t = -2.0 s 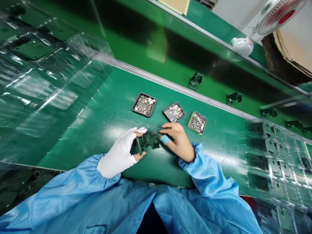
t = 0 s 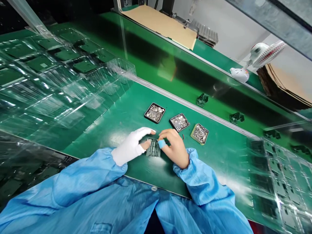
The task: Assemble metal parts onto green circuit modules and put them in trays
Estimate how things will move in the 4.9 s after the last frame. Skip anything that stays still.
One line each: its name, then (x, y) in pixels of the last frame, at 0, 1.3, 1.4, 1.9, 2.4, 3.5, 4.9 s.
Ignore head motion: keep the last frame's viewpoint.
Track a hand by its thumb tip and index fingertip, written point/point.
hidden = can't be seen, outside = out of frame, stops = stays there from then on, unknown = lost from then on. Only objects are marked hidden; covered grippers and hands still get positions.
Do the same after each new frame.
green circuit module: (153, 147) (153, 149) (153, 148) (172, 111) (175, 85) (183, 88) (183, 88)
green circuit module: hidden hidden hidden hidden hidden (85, 87) (152, 148)
left hand: (151, 139)/(154, 133) (154, 141)/(154, 135) (150, 140)/(152, 134) (137, 128)/(137, 126) (69, 129)/(81, 125) (101, 116)/(102, 94) (155, 113)/(153, 114)
right hand: (161, 139)/(159, 141) (157, 142)/(155, 139) (159, 140)/(157, 137) (167, 118)/(173, 104) (177, 74)/(176, 83) (161, 135)/(159, 121) (162, 146)/(160, 133)

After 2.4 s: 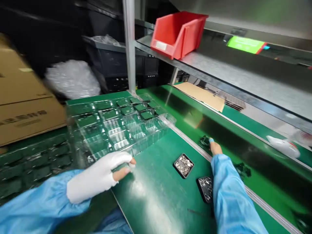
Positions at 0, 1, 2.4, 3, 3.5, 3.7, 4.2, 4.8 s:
green circuit module: (205, 142) (217, 153) stops
green circuit module: hidden (151, 139) (178, 216) (178, 216) (176, 211) (176, 214) (177, 214) (179, 210)
left hand: (129, 166)/(134, 164) (151, 163)/(154, 142) (183, 165)/(180, 165) (189, 199)/(184, 202) (171, 214)/(178, 197) (173, 215)/(180, 201) (174, 220)/(180, 203) (176, 205)/(183, 200)
right hand: (209, 134)/(206, 141) (191, 201)/(191, 181) (188, 217)/(188, 196) (190, 206)/(189, 204) (185, 213)/(183, 215) (184, 212)/(181, 215) (185, 213)/(182, 216) (185, 211)/(183, 213)

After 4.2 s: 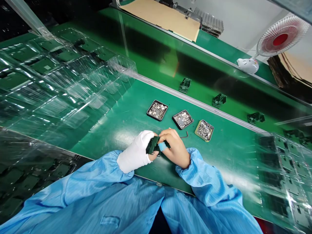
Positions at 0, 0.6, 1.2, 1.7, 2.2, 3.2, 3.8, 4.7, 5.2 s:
green circuit module: (153, 146) (154, 143) (156, 142) (156, 142) (156, 142) (157, 146) (155, 141) (155, 148) (160, 142)
left hand: (155, 149)/(158, 138) (154, 140)/(160, 135) (156, 145)/(158, 132) (150, 135)/(151, 125) (152, 133)/(154, 133) (158, 138)/(157, 142) (156, 145)/(158, 132) (154, 139)/(156, 140) (156, 139)/(157, 126)
right hand: (161, 142)/(159, 145) (161, 141)/(159, 143) (179, 124)/(175, 123) (183, 119)/(180, 120) (185, 120)/(180, 120) (160, 140)/(160, 143) (165, 138)/(164, 141) (162, 142)/(157, 142) (170, 136)/(166, 137)

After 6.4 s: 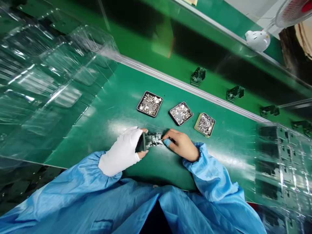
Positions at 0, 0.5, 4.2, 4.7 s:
thin L-shaped metal tool: (167, 140) (174, 133) stops

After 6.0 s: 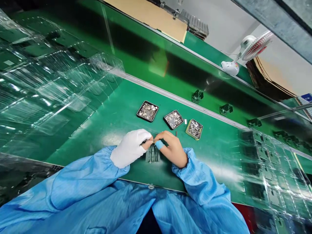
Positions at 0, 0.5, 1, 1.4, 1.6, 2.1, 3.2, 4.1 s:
green circuit module: (153, 153) (153, 153) (153, 153) (153, 153) (152, 153) (152, 154) (165, 80) (173, 84)
right hand: (156, 141)/(154, 143) (151, 144)/(151, 144) (153, 148)/(151, 147) (156, 147)/(155, 148) (156, 148)/(154, 148) (155, 147)/(154, 147) (163, 71)/(164, 74) unknown

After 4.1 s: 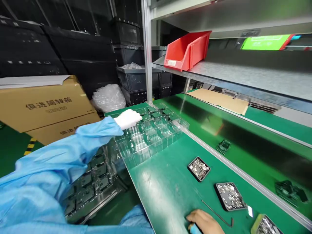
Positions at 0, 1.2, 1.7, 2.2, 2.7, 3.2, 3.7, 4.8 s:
green circuit module: hidden hidden (197, 211) (204, 221) (203, 212) (203, 211) (203, 211) (190, 177)

